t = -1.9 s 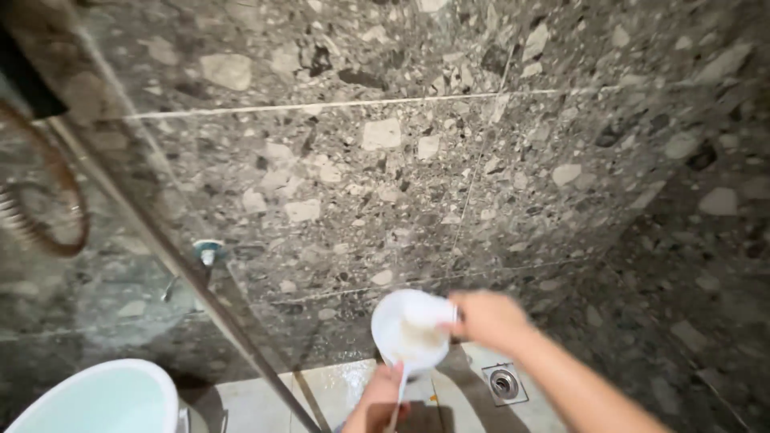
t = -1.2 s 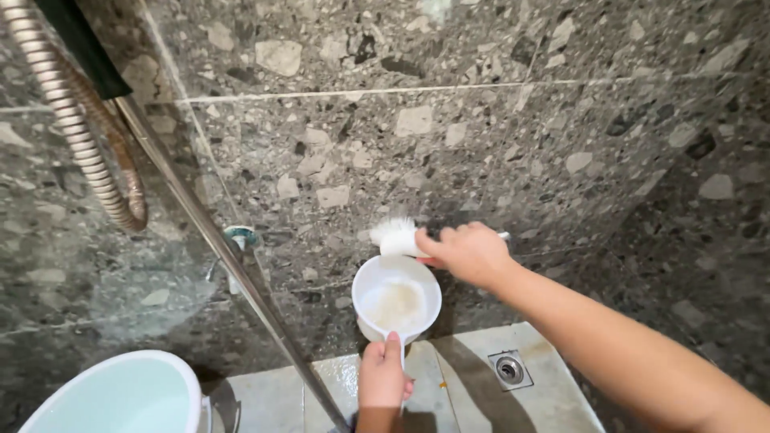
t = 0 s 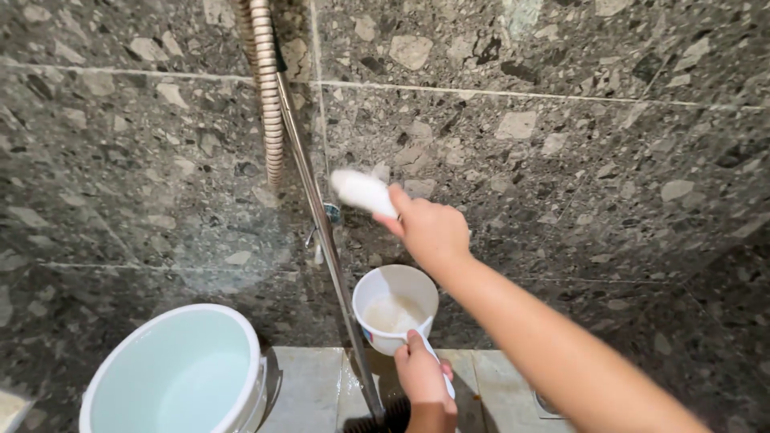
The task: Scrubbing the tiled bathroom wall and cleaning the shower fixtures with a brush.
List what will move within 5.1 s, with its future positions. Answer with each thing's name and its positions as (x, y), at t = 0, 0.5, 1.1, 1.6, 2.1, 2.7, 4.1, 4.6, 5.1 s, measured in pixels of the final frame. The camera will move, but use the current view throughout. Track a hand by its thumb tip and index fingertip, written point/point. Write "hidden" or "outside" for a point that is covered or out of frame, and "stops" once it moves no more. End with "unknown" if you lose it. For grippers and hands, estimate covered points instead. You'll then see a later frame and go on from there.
white plastic water dipper: (395, 308) (396, 317) (400, 338) (494, 294) (541, 302) (571, 291) (397, 286) (399, 271) (370, 279)
white scrub brush: (379, 200) (380, 258) (368, 268) (566, 176) (547, 313) (577, 306) (524, 148) (530, 129) (372, 169)
left hand: (408, 332)/(423, 345) (411, 338)/(426, 348) (424, 347)/(442, 356) (476, 339)/(481, 344) (530, 345)/(522, 366) (562, 324)/(556, 351) (380, 324)/(383, 358) (381, 309)/(388, 343) (351, 320)/(362, 351)
right hand: (371, 230)/(385, 204) (384, 260)/(388, 234) (378, 283)/(385, 258) (572, 193)/(593, 171) (552, 319)/(563, 307) (586, 318)/(583, 296) (502, 153)/(526, 160) (502, 136)/(521, 143) (364, 168)/(391, 180)

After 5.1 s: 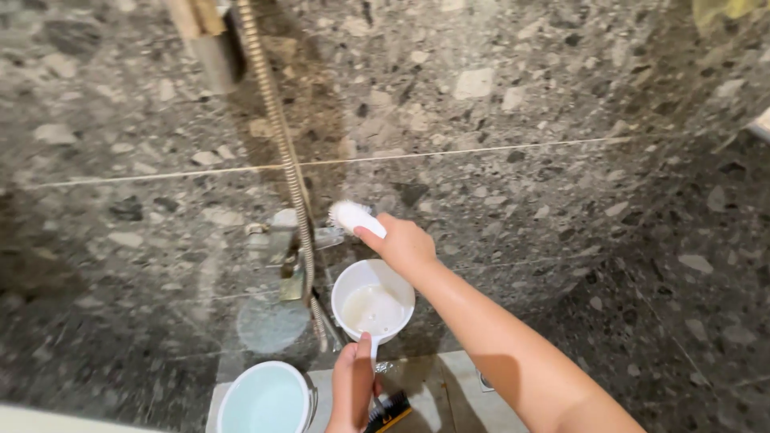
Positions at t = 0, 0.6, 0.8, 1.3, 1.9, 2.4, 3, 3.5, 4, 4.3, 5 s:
white plastic water dipper: (373, 302) (367, 305) (366, 303) (363, 286) (364, 291) (366, 289) (375, 304) (359, 330) (322, 358) (316, 356) (324, 341)
white scrub brush: (365, 223) (342, 229) (353, 246) (288, 214) (287, 212) (281, 213) (354, 221) (371, 315) (298, 284) (312, 273) (306, 274)
left hand: (363, 336)/(375, 357) (360, 338)/(373, 355) (359, 336)/(372, 350) (362, 319)/(377, 336) (362, 323)/(375, 344) (364, 322)/(378, 344) (372, 336)/(384, 356) (361, 360)/(374, 378) (322, 393)/(337, 415) (313, 390)/(327, 412) (320, 374)/(333, 394)
right hand: (359, 226)/(380, 226) (335, 236)/(357, 230) (343, 245)/(363, 236) (288, 215)/(310, 207) (283, 214)/(305, 207) (287, 214)/(305, 205) (351, 235)/(369, 221) (376, 336)/(389, 309) (297, 300)/(320, 282) (311, 290)/(332, 271) (308, 298)/(328, 273)

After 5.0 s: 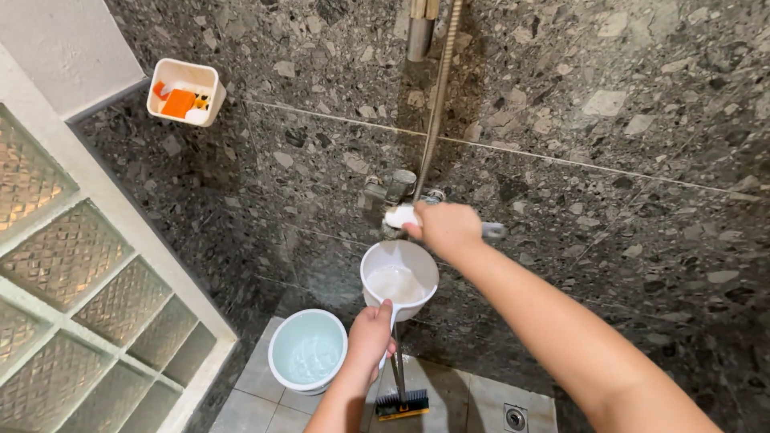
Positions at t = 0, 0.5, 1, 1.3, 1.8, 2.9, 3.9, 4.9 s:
white plastic water dipper: (398, 279) (393, 285) (411, 278) (416, 270) (433, 268) (440, 259) (349, 266) (348, 255)
white scrub brush: (405, 218) (392, 254) (450, 205) (437, 207) (427, 210) (443, 200) (375, 202) (386, 186)
left hand: (388, 302)/(393, 323) (387, 301)/(391, 322) (397, 302)/(403, 321) (408, 294)/(415, 311) (425, 293)/(432, 308) (432, 283)/(440, 298) (337, 284)/(338, 303) (335, 274)/(338, 292)
right hand: (402, 236)/(422, 225) (394, 265)/(412, 257) (443, 216)/(459, 211) (434, 215)/(445, 218) (422, 219)/(434, 226) (442, 208)/(454, 207) (374, 219)/(384, 202) (376, 195)/(389, 192)

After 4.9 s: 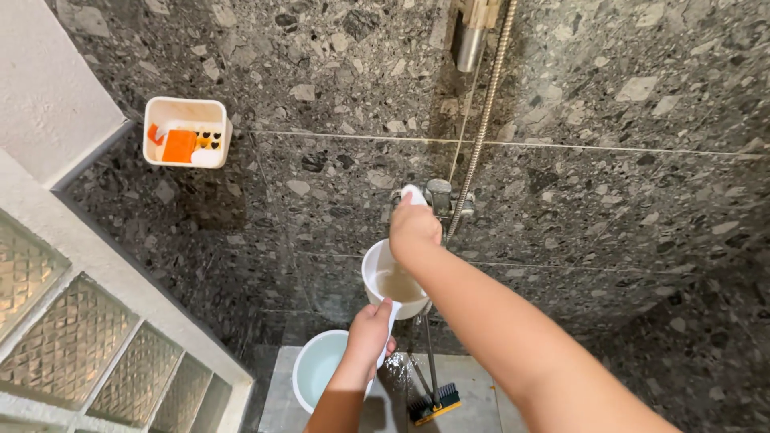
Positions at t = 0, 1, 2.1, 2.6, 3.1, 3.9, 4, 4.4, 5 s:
white plastic water dipper: (396, 279) (442, 291) (449, 282) (443, 286) (451, 287) (464, 286) (460, 289) (462, 286) (473, 282)
white scrub brush: (413, 198) (460, 249) (421, 175) (459, 214) (457, 209) (464, 227) (459, 244) (452, 226) (496, 211)
left hand: (389, 302)/(395, 320) (422, 313)/(427, 330) (432, 304)/(437, 322) (433, 310)/(437, 328) (439, 309)/(445, 326) (461, 308)/(468, 324) stops
right hand: (406, 210)/(415, 204) (472, 265)/(453, 246) (425, 184)/(422, 172) (465, 220)/(466, 202) (462, 214)/(461, 192) (470, 245)/(452, 225) (473, 261)/(446, 240) (460, 248)/(434, 234) (496, 231)/(481, 213)

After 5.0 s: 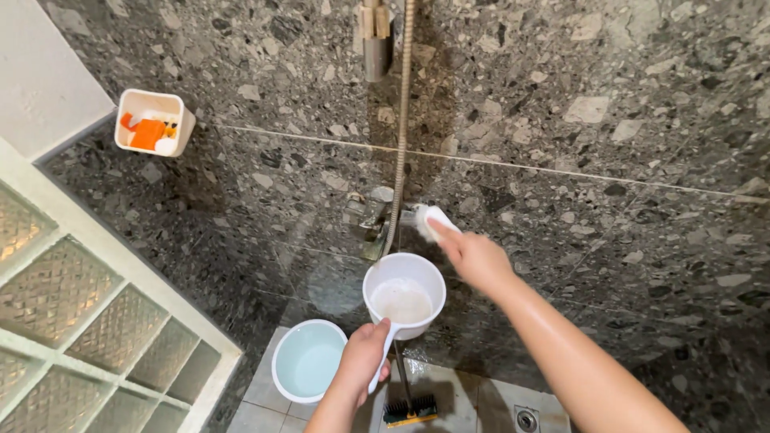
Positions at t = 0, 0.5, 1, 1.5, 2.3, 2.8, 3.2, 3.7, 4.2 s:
white plastic water dipper: (403, 295) (419, 287) (440, 284) (447, 238) (436, 225) (440, 221) (449, 233) (476, 255) (476, 249)
white scrub brush: (439, 225) (424, 227) (444, 293) (419, 120) (435, 32) (411, 38) (411, 108) (689, 108) (617, 125)
left hand: (384, 319)/(390, 336) (405, 317)/(406, 335) (439, 319)/(431, 336) (421, 260)/(429, 280) (409, 241)/(417, 264) (415, 240)/(422, 262) (429, 248)/(437, 267) (451, 270)/(455, 288) (451, 271)/(455, 287)
right hand: (436, 246)/(424, 225) (430, 246)/(430, 216) (458, 305)/(467, 297) (427, 139)/(426, 94) (425, 56)/(435, 13) (403, 42)/(396, 2) (411, 127)/(415, 116) (669, 130)/(732, 93) (607, 158)/(614, 140)

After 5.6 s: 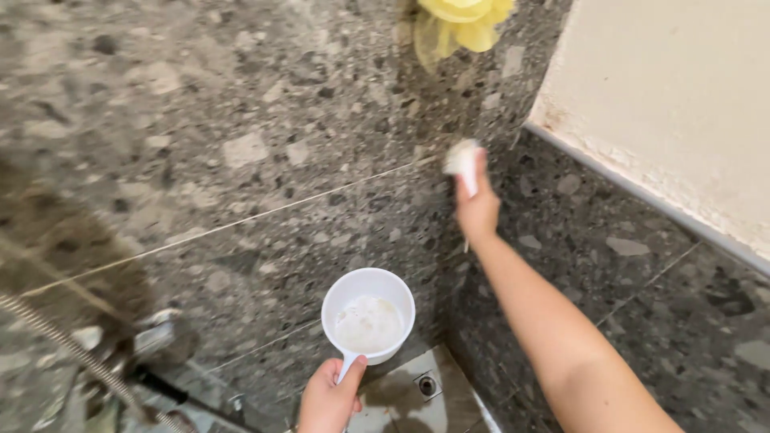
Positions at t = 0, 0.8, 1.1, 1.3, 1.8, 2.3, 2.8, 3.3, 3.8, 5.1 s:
white plastic water dipper: (367, 315) (457, 281) (453, 288) (429, 296) (392, 318) (405, 313) (397, 326) (369, 288) (358, 309) (354, 306)
white scrub brush: (466, 172) (459, 283) (461, 299) (476, 237) (476, 230) (480, 230) (453, 260) (495, 157) (474, 186) (396, 151)
left hand: (363, 360)/(357, 379) (454, 323)/(444, 331) (447, 330)/(437, 339) (421, 331)/(412, 342) (383, 350)/(378, 368) (400, 345)/(405, 362) (393, 355)/(398, 369) (361, 332)/(369, 351) (352, 348)/(363, 368) (356, 339)/(369, 355)
right hand: (452, 178)/(475, 150) (467, 298)/(466, 286) (464, 307)/(467, 289) (474, 248)/(485, 231) (475, 229)/(471, 243) (479, 231)/(476, 241) (447, 263)/(455, 264) (469, 165)/(486, 166) (460, 191)/(473, 194) (402, 155)/(431, 142)

